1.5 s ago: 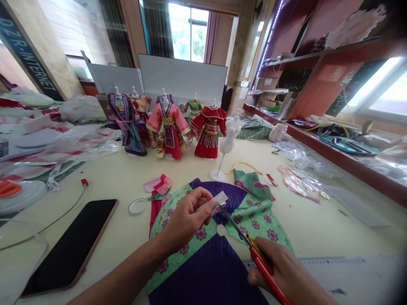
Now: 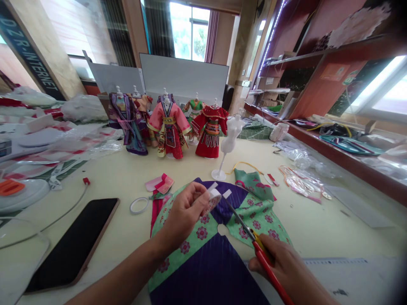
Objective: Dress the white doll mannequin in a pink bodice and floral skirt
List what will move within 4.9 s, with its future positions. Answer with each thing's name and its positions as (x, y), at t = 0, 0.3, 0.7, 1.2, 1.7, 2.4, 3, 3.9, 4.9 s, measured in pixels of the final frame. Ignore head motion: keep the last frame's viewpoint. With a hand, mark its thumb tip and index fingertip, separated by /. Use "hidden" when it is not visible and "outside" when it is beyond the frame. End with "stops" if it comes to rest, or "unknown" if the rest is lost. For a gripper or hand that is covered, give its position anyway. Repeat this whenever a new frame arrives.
scissors with red and yellow handles: (257, 242) (264, 241) (265, 241) (263, 241) (257, 249) (256, 255) (274, 259) (335, 233) (337, 234)
wide roll of white double-sided tape: (209, 200) (201, 189) (205, 188) (183, 174) (146, 173) (149, 181) stops
small piece of white tape: (227, 194) (236, 193) (237, 193) (236, 195) (220, 213) (216, 225) (219, 209) (230, 216) (231, 217)
left hand: (212, 192)/(208, 199) (203, 184)/(198, 182) (209, 190)/(201, 171) (181, 170)/(182, 180) (160, 180)/(163, 183) (216, 218)/(215, 223) (222, 204)/(219, 209) (227, 212)/(230, 215) (228, 217)/(231, 215)
right hand: (247, 258)/(266, 263) (255, 255)/(271, 261) (256, 254)/(271, 260) (254, 257)/(271, 261) (253, 267)/(262, 254) (252, 273)/(260, 252) (274, 279)/(279, 249) (330, 234)/(331, 226) (235, 222)/(235, 225)

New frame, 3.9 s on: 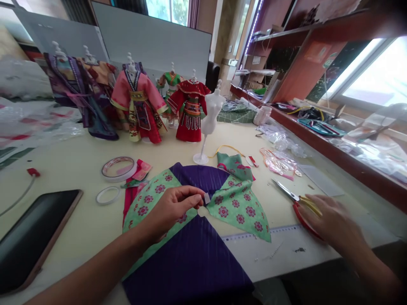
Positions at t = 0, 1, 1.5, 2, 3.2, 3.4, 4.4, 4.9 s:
small piece of white tape: (207, 198) (207, 199) (208, 200) (209, 204) (204, 218) stops
left hand: (203, 195)/(207, 198) (204, 199)/(207, 197) (204, 201)/(208, 198) (204, 203)/(209, 204) (198, 214)/(201, 220) stops
right hand: (297, 206)/(298, 199) (211, 204)/(211, 207) (212, 202)/(213, 207) (212, 206)/(216, 214) (209, 219)/(210, 226) stops

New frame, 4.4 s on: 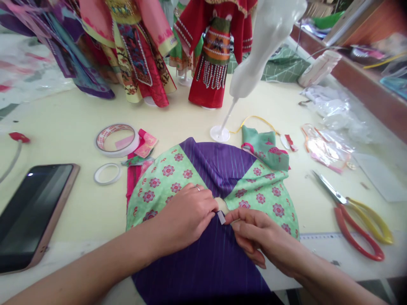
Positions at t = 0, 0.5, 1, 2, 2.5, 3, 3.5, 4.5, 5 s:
left hand: (214, 211)/(217, 216) (214, 211)/(217, 215) (213, 213)/(220, 216) (213, 215)/(219, 218) (213, 215)/(218, 219) (214, 216)/(220, 220) (214, 216)/(218, 222) (223, 213)/(219, 217) (224, 213)/(218, 216)
right hand: (230, 223)/(226, 225) (230, 223)/(226, 225) (231, 222)/(226, 225) (230, 221)/(227, 228) (230, 221)/(227, 228) (230, 221)/(230, 230) (230, 221)/(232, 231) (235, 220)/(225, 223) (242, 222)/(225, 223)

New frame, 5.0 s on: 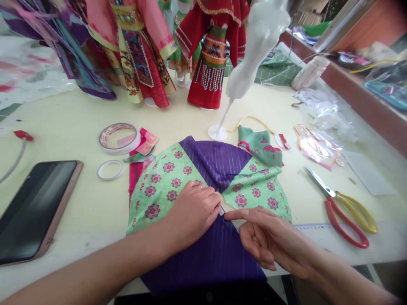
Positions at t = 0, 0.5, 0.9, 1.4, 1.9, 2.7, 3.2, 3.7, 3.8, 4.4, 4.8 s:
small piece of white tape: (221, 211) (220, 214) (220, 223) stops
left hand: (221, 206)/(216, 209) (223, 209)/(218, 209) (223, 218)/(218, 210) (220, 220)/(217, 211) (220, 220)/(217, 211) (219, 220)/(217, 210) (219, 222)/(220, 206) (219, 221)/(222, 203) (219, 221)/(222, 203) (219, 221)/(218, 212) (219, 221)/(218, 213)
right hand: (239, 212)/(222, 214) (239, 230)/(231, 227) (232, 225)/(220, 215) (226, 228)/(218, 216) (226, 229)/(217, 214) (230, 234)/(219, 219) (222, 225)/(216, 208) (227, 230)/(218, 213) (228, 231)/(218, 215) (230, 235)/(218, 219) (229, 235)/(217, 220)

